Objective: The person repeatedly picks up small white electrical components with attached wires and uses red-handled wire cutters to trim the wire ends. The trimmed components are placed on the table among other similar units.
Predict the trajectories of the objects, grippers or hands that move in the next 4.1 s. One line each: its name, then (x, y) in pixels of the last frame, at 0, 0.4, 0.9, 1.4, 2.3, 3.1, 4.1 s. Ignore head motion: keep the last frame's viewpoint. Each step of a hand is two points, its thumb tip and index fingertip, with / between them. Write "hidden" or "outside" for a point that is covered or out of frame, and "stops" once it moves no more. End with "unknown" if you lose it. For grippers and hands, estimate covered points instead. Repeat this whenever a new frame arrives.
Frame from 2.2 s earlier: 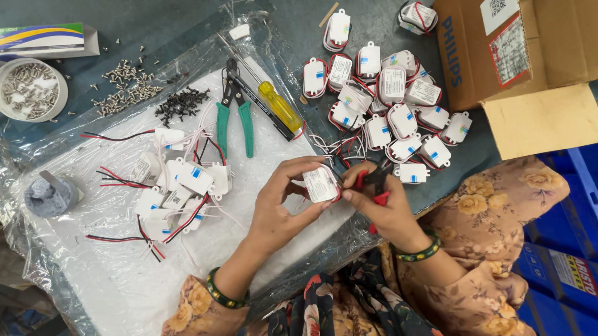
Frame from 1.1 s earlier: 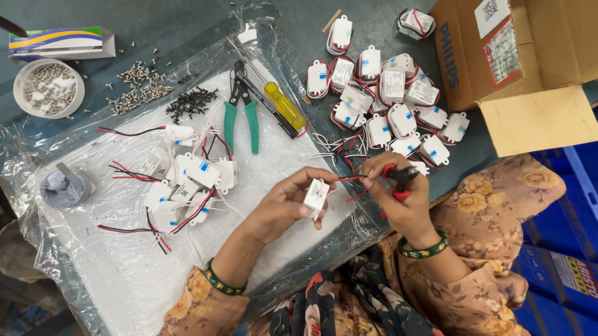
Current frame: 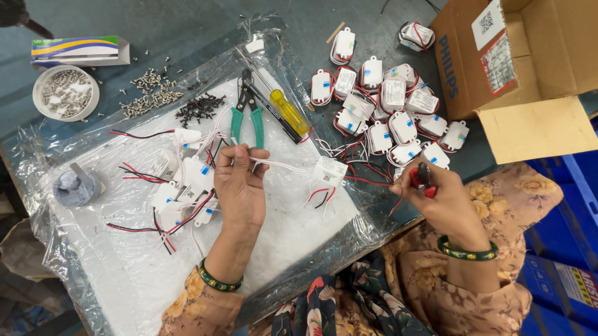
red-handled wire cutters: (423, 181) (406, 181) (387, 186) (401, 172) (365, 195) (365, 174) (384, 169)
white wired driver module: (329, 172) (319, 177) hidden hidden hidden (308, 182) (292, 146)
left hand: (238, 150)/(243, 152) (280, 170)/(262, 156) (359, 194)/(357, 186) (348, 178)/(347, 179) (343, 180)/(347, 176) (297, 132)/(301, 130) (239, 107)/(242, 103)
right hand: (400, 190)/(409, 188) (382, 188)/(388, 185) (372, 195)/(372, 190) (379, 183)/(381, 170) (353, 204)/(349, 188) (344, 186)/(345, 184) (361, 174)/(360, 173)

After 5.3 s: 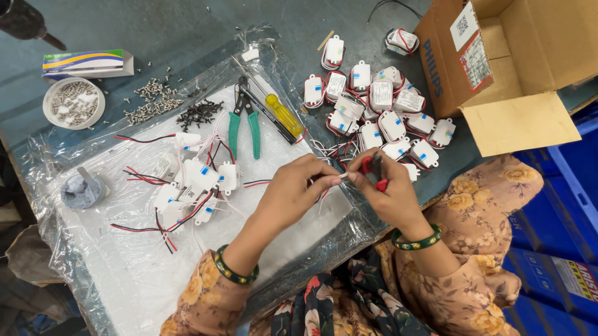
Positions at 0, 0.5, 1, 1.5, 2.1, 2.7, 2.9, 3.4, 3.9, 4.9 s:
red-handled wire cutters: (376, 173) (359, 186) (353, 189) (347, 182) (370, 179) (370, 179) (375, 182) (380, 182) (395, 190) (398, 185)
white wired driver module: hidden hidden hidden hidden hidden (236, 214) (239, 212) (245, 207) (251, 203) (251, 203)
white wired driver module: (313, 91) (313, 91) (313, 91) (313, 91) (313, 91) (313, 91) (313, 91) (331, 90) (353, 193) (335, 174)
left hand: (335, 181)/(333, 179) (309, 154)/(314, 155) (332, 176)/(333, 172) (325, 169)/(325, 168) (216, 156)/(226, 153) (166, 140)/(145, 120) (292, 145)/(286, 131) (333, 103)/(337, 69) (349, 209)/(356, 177) (302, 172)/(304, 166)
right hand: (352, 175)/(356, 171) (340, 190)/(344, 176) (341, 195)/(340, 179) (334, 191)/(341, 186) (351, 184)/(348, 179) (352, 189)/(349, 177) (354, 187)/(352, 178) (357, 184)/(357, 182) (366, 193)/(369, 180) (373, 189)/(376, 179)

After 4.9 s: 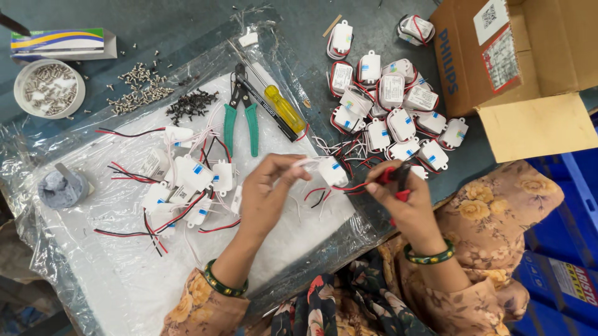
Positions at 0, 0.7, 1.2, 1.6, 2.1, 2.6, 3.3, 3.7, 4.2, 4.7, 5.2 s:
red-handled wire cutters: (397, 184) (374, 188) (374, 195) (378, 195) (351, 200) (349, 201) (353, 188) (354, 202) (399, 177) (390, 178) (378, 192)
white wired driver module: (332, 172) (298, 182) hidden hidden hidden hidden hidden (335, 187) (319, 188) hidden hidden
left hand: (298, 168)/(300, 162) (291, 182)/(270, 162) (340, 195)/(345, 189) (343, 197)/(338, 194) (323, 186)/(319, 180) (329, 189)/(327, 183) (320, 177)/(318, 170) (268, 151)/(278, 151) (261, 164)/(270, 165) (359, 185)/(356, 168) (350, 174)/(352, 167)
right hand: (371, 188)/(374, 177) (350, 195)/(359, 192) (350, 208)/(356, 204) (357, 198)/(362, 194) (337, 212)/(335, 203) (334, 212)/(332, 203) (330, 196)/(336, 199) (348, 189)/(323, 191) (383, 169)/(382, 153) (359, 178)/(368, 158) (364, 204)/(354, 180)

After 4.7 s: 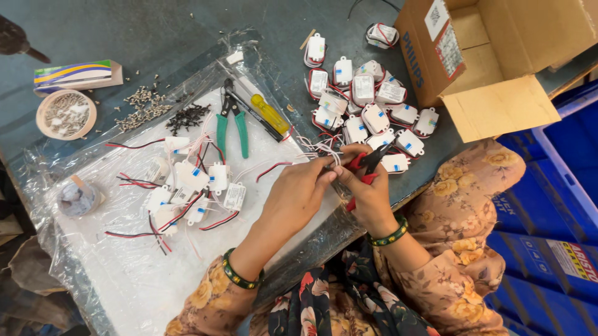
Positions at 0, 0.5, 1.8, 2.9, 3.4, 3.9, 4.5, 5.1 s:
red-handled wire cutters: (365, 167) (355, 181) (357, 178) (349, 202) (377, 189) (384, 182) (393, 180) (389, 185)
white wired driver module: hidden hidden (285, 148) (237, 147) stops
white wired driver module: (327, 119) (327, 119) (327, 119) (334, 115) (332, 138) (348, 170) (350, 172) (344, 175)
left hand: (333, 174)/(331, 159) (323, 164)/(326, 158) (251, 123)/(261, 122) (339, 124)/(325, 99) (320, 135)/(317, 128) (343, 184)/(352, 157) (337, 177)/(337, 165) (328, 163)/(324, 161)
right hand: (337, 170)/(343, 151) (343, 194)/(333, 172) (340, 178)/(334, 182) (331, 220)/(344, 201) (351, 194)/(360, 187) (364, 187)/(366, 174) (369, 179)/(379, 168) (358, 191)/(371, 176)

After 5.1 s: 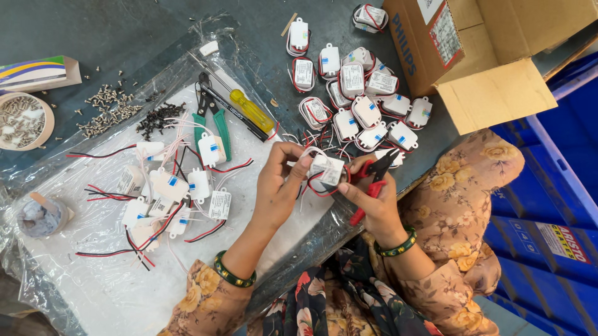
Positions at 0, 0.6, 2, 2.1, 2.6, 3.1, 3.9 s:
red-handled wire cutters: (373, 179) (358, 190) (375, 158) (370, 152) (368, 153) (347, 183) (342, 182)
white wired driver module: (326, 171) (305, 184) (318, 215) (318, 216) (306, 220) (297, 203) hidden
left hand: (309, 160)/(305, 157) (264, 139)/(275, 131) (319, 173)/(331, 174) (317, 172)/(329, 172) (316, 168)/(328, 174) (299, 154)/(309, 154) (309, 167)/(312, 164)
right hand: (341, 187)/(354, 170) (333, 203)/(339, 190) (346, 149)/(359, 148) (344, 145)/(357, 144) (339, 149)/(350, 146) (341, 197)/(328, 177) (336, 195)/(324, 183)

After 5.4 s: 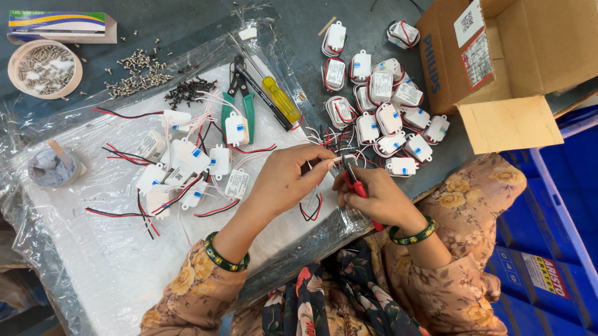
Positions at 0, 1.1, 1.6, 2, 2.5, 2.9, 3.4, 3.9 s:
red-handled wire cutters: (355, 185) (305, 207) (376, 159) (394, 154) (389, 159) (397, 150) (387, 155) (387, 158)
white wired driver module: hidden (292, 168) (295, 168) (301, 195) (301, 201) (301, 206) hidden hidden
left hand: (331, 164)/(332, 158) (283, 167)/(293, 149) (292, 187)/(298, 161) (294, 214)/(302, 189) (348, 179)/(344, 151) (334, 166)/(343, 168) (335, 177)/(337, 179) (331, 176)/(331, 182)
right hand: (349, 198)/(340, 190) (294, 213)/(302, 193) (357, 155)/(360, 143) (385, 144)/(390, 132) (375, 148)/(385, 137) (380, 141)/(390, 130) (367, 148)/(375, 137) (365, 150)/(377, 139)

